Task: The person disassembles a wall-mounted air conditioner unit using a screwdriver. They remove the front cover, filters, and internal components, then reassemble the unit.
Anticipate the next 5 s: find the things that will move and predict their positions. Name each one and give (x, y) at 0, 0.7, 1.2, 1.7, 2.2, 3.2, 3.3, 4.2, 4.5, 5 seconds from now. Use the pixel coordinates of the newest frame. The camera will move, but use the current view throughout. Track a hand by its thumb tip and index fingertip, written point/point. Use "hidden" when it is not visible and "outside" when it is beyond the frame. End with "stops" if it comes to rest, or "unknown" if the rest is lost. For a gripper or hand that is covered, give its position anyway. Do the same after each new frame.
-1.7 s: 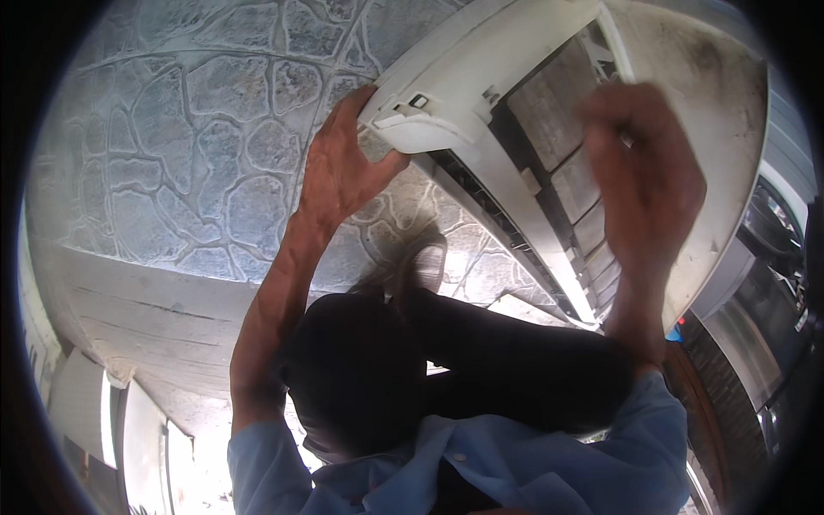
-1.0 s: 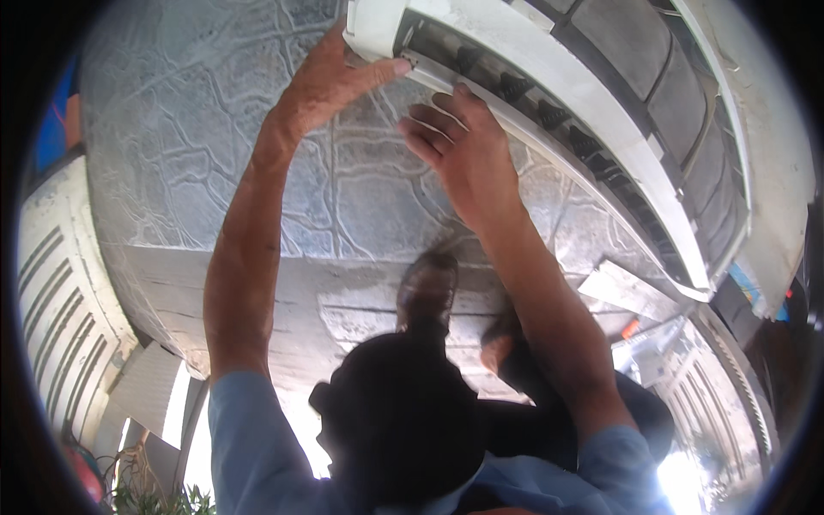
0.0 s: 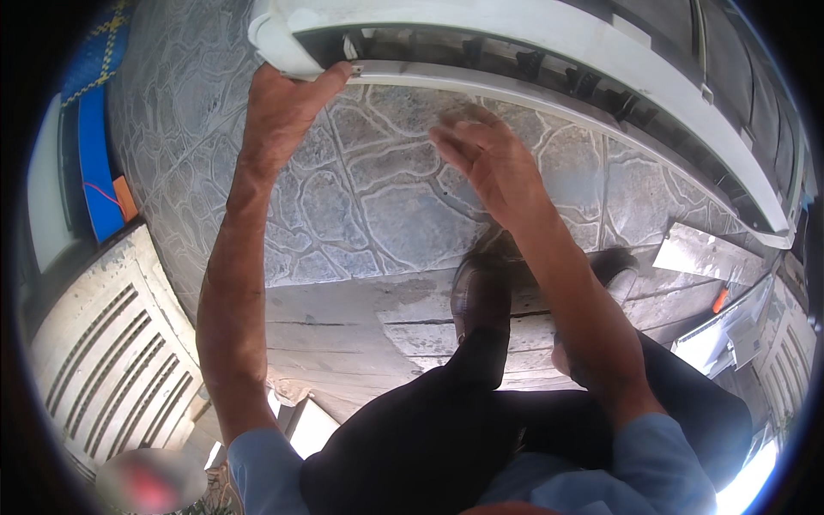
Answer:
white air conditioner indoor unit: (599, 64) outside (617, 4) outside hidden hidden hidden hidden hidden hidden
left hand: (346, 68)/(336, 51) outside unknown
right hand: (462, 128)/(460, 109) (587, 60)/(509, 30) (670, 55)/(536, 14) (735, 58)/outside unknown

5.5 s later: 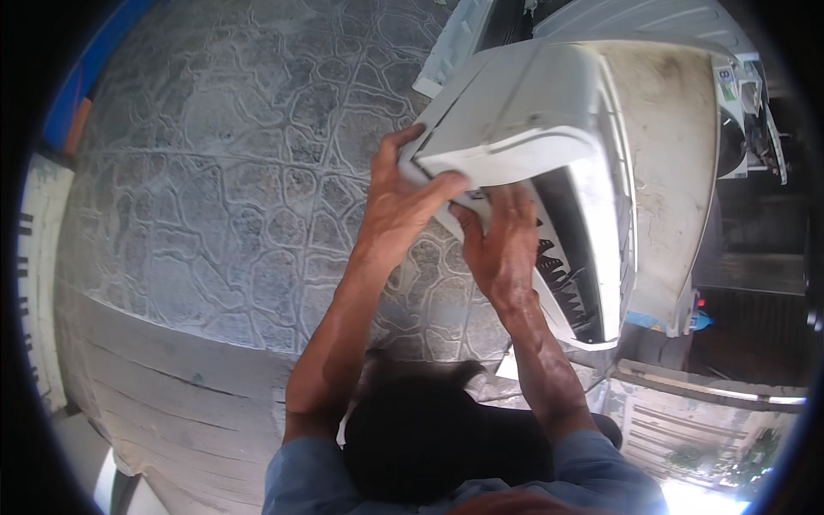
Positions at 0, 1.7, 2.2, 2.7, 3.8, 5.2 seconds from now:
white air conditioner indoor unit: (554, 187) (551, 268) stops

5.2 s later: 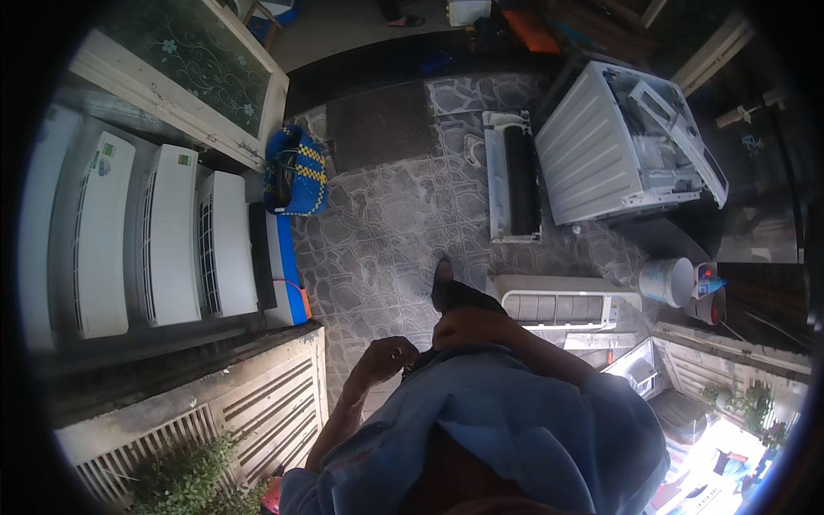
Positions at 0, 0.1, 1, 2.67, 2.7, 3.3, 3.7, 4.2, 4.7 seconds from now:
left hand: (416, 355)/(417, 356) (397, 332)/(396, 334) (314, 104)/(318, 111) outside outside outside outside outside outside
right hand: (443, 350)/(442, 348) (425, 340)/(425, 340) (358, 91)/(361, 98) outside outside outside outside outside outside

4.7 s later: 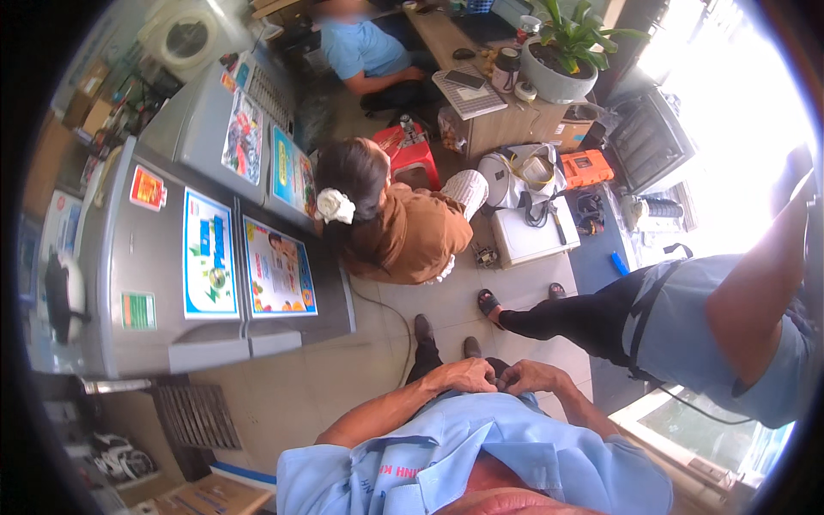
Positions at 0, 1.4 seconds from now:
left hand: (493, 398)/(489, 388) (359, 406)/(363, 398)
right hand: (509, 398)/(502, 393) (546, 362)/(549, 355)

